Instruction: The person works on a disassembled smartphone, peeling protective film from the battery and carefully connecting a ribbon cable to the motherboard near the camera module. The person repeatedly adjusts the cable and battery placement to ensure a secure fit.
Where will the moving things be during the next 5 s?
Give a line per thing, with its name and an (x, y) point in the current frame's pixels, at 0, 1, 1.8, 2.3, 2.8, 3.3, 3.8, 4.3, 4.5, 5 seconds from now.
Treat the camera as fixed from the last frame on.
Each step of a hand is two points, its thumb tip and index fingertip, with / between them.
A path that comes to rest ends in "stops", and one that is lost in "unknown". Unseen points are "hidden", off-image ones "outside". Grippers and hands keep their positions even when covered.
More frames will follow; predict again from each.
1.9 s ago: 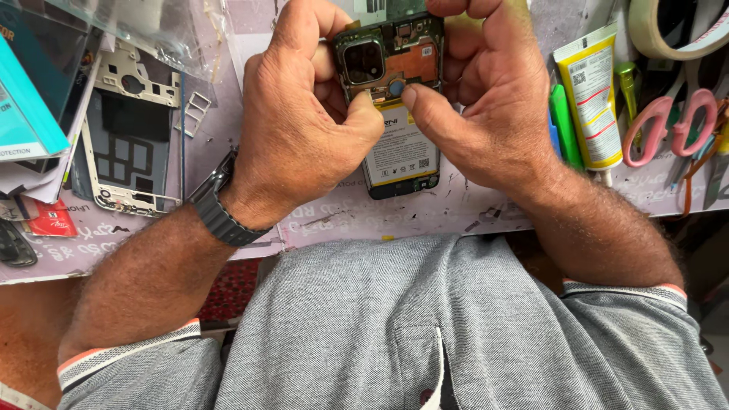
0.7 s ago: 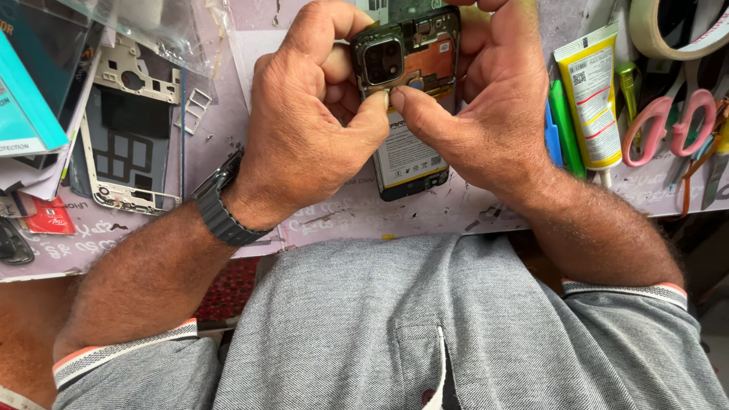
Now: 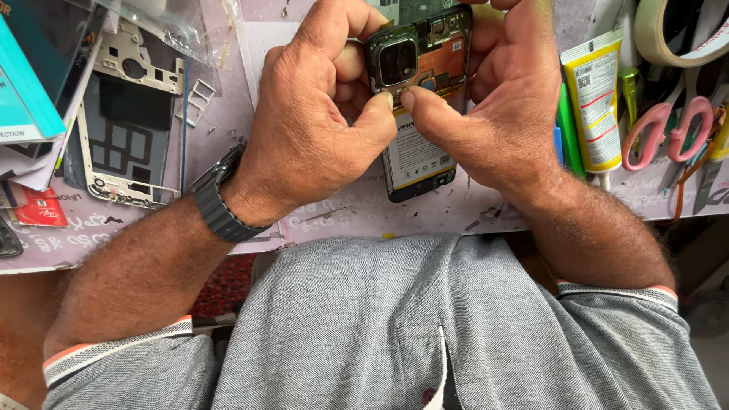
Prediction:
disassembled smartphone with exposed battery: (419, 109) (404, 116) stops
left hand: (388, 93)/(387, 33) (371, 79)/(388, 7) (367, 78)/(386, 6) (368, 78)/(390, 7) (368, 77)/(390, 14) (367, 77)/(387, 19) (368, 77)/(388, 15) (377, 81)/(385, 23) (381, 81)/(390, 13) (387, 80)/(391, 31)
right hand: (410, 95)/outside (425, 90)/(428, 73) (425, 86)/(427, 71) (431, 90)/(428, 71) (431, 92)/(427, 73) (434, 95)/(427, 75) (434, 98)/(428, 79) (437, 95)/(428, 78) (435, 94)/(427, 76) (429, 93)/(426, 76)

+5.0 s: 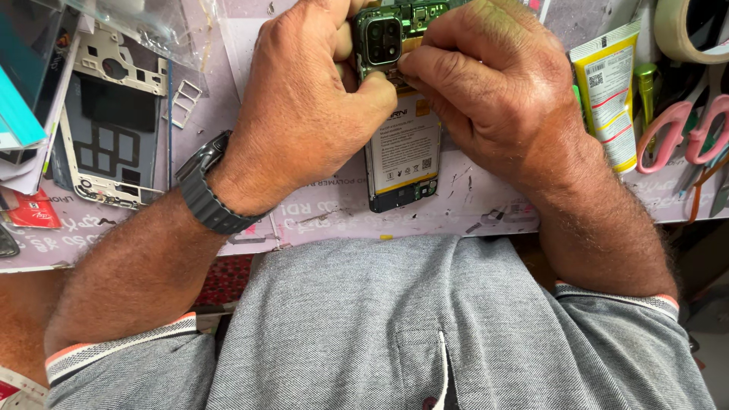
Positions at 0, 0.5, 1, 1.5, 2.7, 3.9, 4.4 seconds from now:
left hand: (381, 68)/(383, 15) (385, 77)/(387, 29) (383, 81)/(391, 31) (377, 82)/(387, 29) (380, 86)/(384, 18) (386, 84)/outside (385, 87)/(384, 8)
right hand: (425, 81)/(421, 63) (443, 75)/outside (413, 80)/outside (415, 78)/outside (413, 83)/(435, 2) (417, 77)/(441, 3) (411, 89)/outside

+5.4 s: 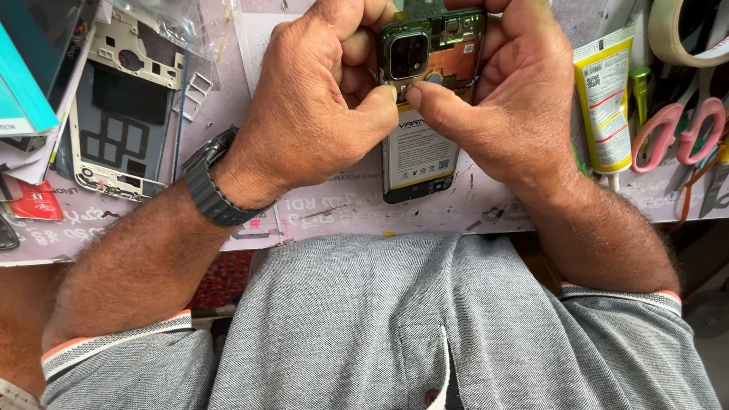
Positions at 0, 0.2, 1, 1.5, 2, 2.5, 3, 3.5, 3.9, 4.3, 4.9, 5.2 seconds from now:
disassembled smartphone with exposed battery: (425, 108) (427, 107) (440, 103) (446, 126) (439, 125) (427, 125) (433, 116) stops
left hand: (388, 83)/(401, 18) (387, 83)/(396, 20) (412, 57)/outside (431, 72)/outside (376, 82)/(413, 27) (403, 83)/(405, 42) (382, 84)/(412, 44) (395, 79)/(415, 36) (410, 85)/(416, 20) (405, 86)/(419, 16) (398, 76)/(411, 33) (406, 79)/(414, 36)
right hand: (413, 89)/outside (414, 87)/outside (420, 60)/outside (448, 77)/outside (453, 92)/outside (464, 93)/(474, 1) (466, 81)/outside (463, 77)/outside (445, 89)/(469, 8) (438, 104)/(467, 3) stops

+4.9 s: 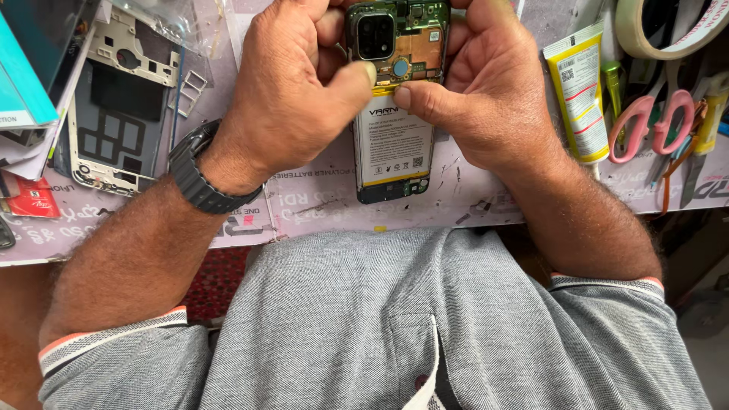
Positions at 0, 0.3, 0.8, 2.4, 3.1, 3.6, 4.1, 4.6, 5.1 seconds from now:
disassembled smartphone with exposed battery: (395, 102) (395, 103) (401, 100) (401, 84) (416, 25) (425, 16) (420, 31) (412, 49) (406, 55)
left hand: (362, 67)/(370, 24) (369, 70)/(373, 27) (375, 70)/(377, 7) (369, 55)/(361, 70) (393, 53)/(396, 30) (407, 97)/outside (407, 70)/(400, 9) (399, 53)/(407, 7) (373, 28)/outside
right hand: (400, 93)/outside (402, 94)/outside (402, 75)/outside (422, 104)/(421, 73) (438, 98)/(434, 33) (424, 91)/(436, 14) (428, 86)/(432, 27) (441, 65)/(425, 18) (433, 74)/(418, 32)

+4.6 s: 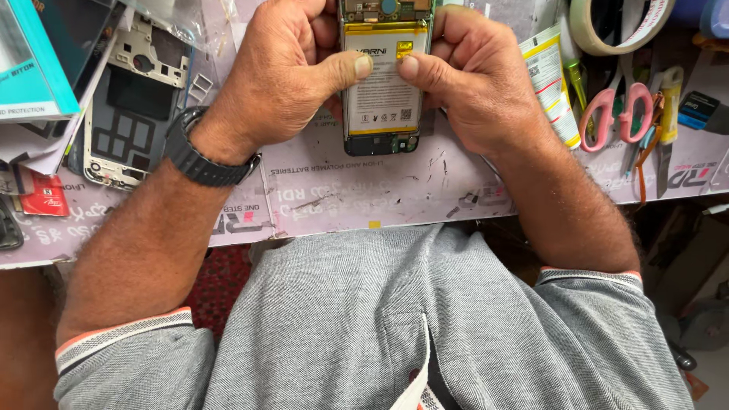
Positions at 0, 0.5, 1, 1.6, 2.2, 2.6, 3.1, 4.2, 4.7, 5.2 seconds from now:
disassembled smartphone with exposed battery: (385, 55) (381, 61) (376, 66) (376, 67) (386, 82) (385, 91) (382, 58) (382, 92) stops
left hand: (374, 57)/(378, 21) (352, 36)/(365, 15) (329, 37)/(359, 18) (347, 31)/(352, 37) (361, 51)/(362, 33) (361, 55)/(361, 35) (340, 24)/(356, 31) (359, 78)/(365, 79) unknown
right hand: (410, 65)/(395, 33) (404, 75)/(391, 46) (401, 79)/(386, 51) (401, 79)/(385, 43) (389, 56)/(392, 23) (387, 61)/(393, 16) (404, 98)/(390, 58) (422, 107)/(402, 91) (428, 126)/(411, 100) (422, 112)/(404, 95)

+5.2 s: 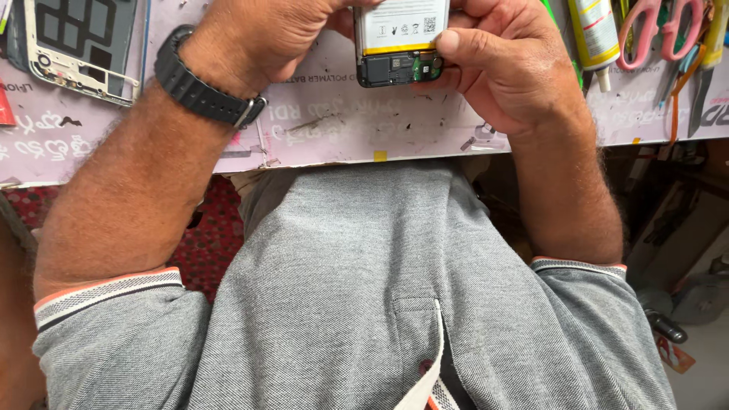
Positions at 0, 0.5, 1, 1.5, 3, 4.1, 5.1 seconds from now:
disassembled smartphone with exposed battery: (401, 16) outside outside outside (411, 11) (405, 13) outside
right hand: (451, 38)/(428, 17) (442, 32)/outside (427, 7)/outside outside outside (443, 18)/outside (432, 12)/outside

